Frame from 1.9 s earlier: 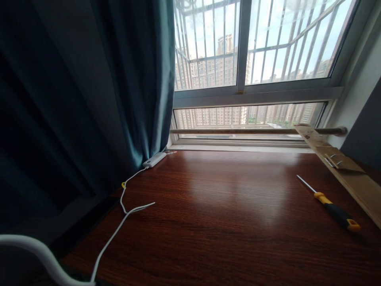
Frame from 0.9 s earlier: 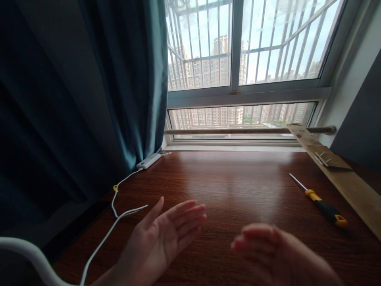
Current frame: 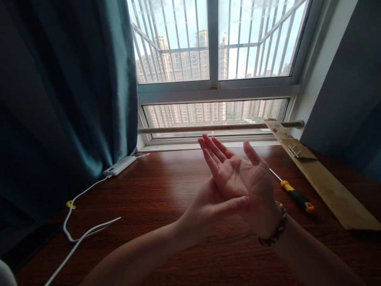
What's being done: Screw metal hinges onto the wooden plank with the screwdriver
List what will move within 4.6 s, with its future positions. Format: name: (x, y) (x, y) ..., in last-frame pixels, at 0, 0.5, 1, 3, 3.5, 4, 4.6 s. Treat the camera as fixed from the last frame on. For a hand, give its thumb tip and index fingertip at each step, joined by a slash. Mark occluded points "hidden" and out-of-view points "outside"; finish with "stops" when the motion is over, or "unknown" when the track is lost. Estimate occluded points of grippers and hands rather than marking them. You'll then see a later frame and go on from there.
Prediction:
left hand: (247, 201)/(239, 159) (240, 193)/(241, 163) (215, 189)/(205, 203) (240, 195)/(241, 173) (246, 206)/(246, 182) (232, 190)/(230, 170) (242, 215)/(246, 216)
right hand: (242, 139)/(216, 134) (240, 144)/(218, 139) (244, 143)/(213, 142) unknown

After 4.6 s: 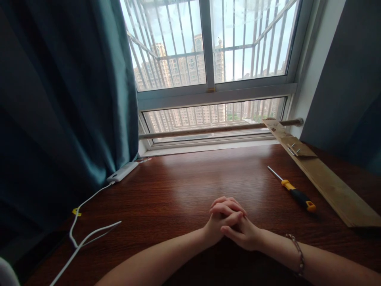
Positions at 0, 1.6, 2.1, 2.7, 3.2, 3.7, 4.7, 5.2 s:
long wooden plank: (310, 167) (310, 167) (310, 167) (310, 167) (310, 167) (310, 167) (313, 165) (299, 160)
small wooden piece with metal hinge: (299, 149) (299, 149) (299, 149) (299, 149) (299, 149) (299, 149) (300, 149) (284, 140)
left hand: (242, 216)/(246, 217) (244, 222)/(238, 216) (248, 226)/(243, 209) (240, 229)/(237, 214) (238, 216)/(238, 213) (243, 207)/(245, 198) (308, 172)/(312, 173) (296, 171)/(287, 167)
right hand: (221, 230)/(211, 212) (223, 228)/(216, 212) (223, 232)/(216, 210) (222, 232)/(218, 215) (221, 229)/(218, 213) (289, 174)/(286, 162) (338, 177)/(341, 187) (323, 175)/(318, 181)

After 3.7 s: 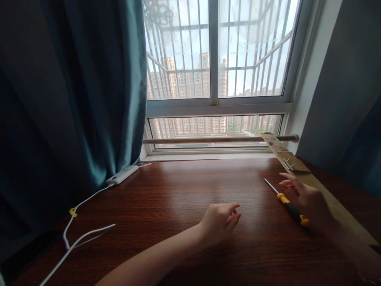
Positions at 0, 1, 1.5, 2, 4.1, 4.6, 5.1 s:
long wooden plank: (301, 175) (307, 180) (293, 174) (236, 182) (217, 190) stops
yellow and black screwdriver: (288, 204) (288, 204) (288, 204) (288, 204) (288, 204) (282, 198) (282, 196)
small wooden piece with metal hinge: (293, 164) (296, 163) (280, 154) (232, 160) (214, 167) stops
left hand: (239, 216)/(241, 207) (303, 186)/(306, 188) (290, 184)/(282, 180) (230, 189)/(227, 186) (209, 198)/(208, 195) (209, 197)/(207, 193) (220, 183)/(213, 161)
right hand: (284, 187)/(281, 175) (332, 194)/(335, 203) (317, 190)/(312, 196) (248, 197)/(245, 202) unknown

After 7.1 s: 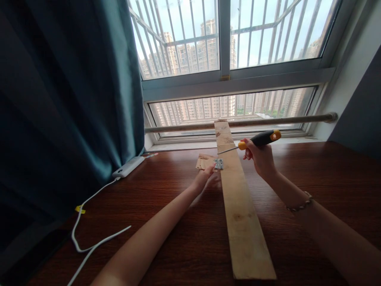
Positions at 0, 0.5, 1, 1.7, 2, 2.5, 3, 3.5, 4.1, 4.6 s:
left hand: (215, 164)/(217, 160) (215, 165)/(219, 165) (216, 165)/(219, 165) (216, 165)/(219, 165) (216, 164)/(219, 164) (216, 164)/(219, 164) (216, 164)/(220, 164) (216, 165)/(220, 165) (216, 164)/(219, 165) (215, 164)/(220, 172)
right hand: (245, 140)/(243, 144) (242, 144)/(246, 155) (241, 143)/(247, 157) (241, 143)/(243, 149) (237, 146)/(239, 143) (243, 147)/(243, 139) (243, 141)/(242, 141) (240, 142)/(245, 145) (238, 143)/(243, 143) (244, 138)/(248, 142)

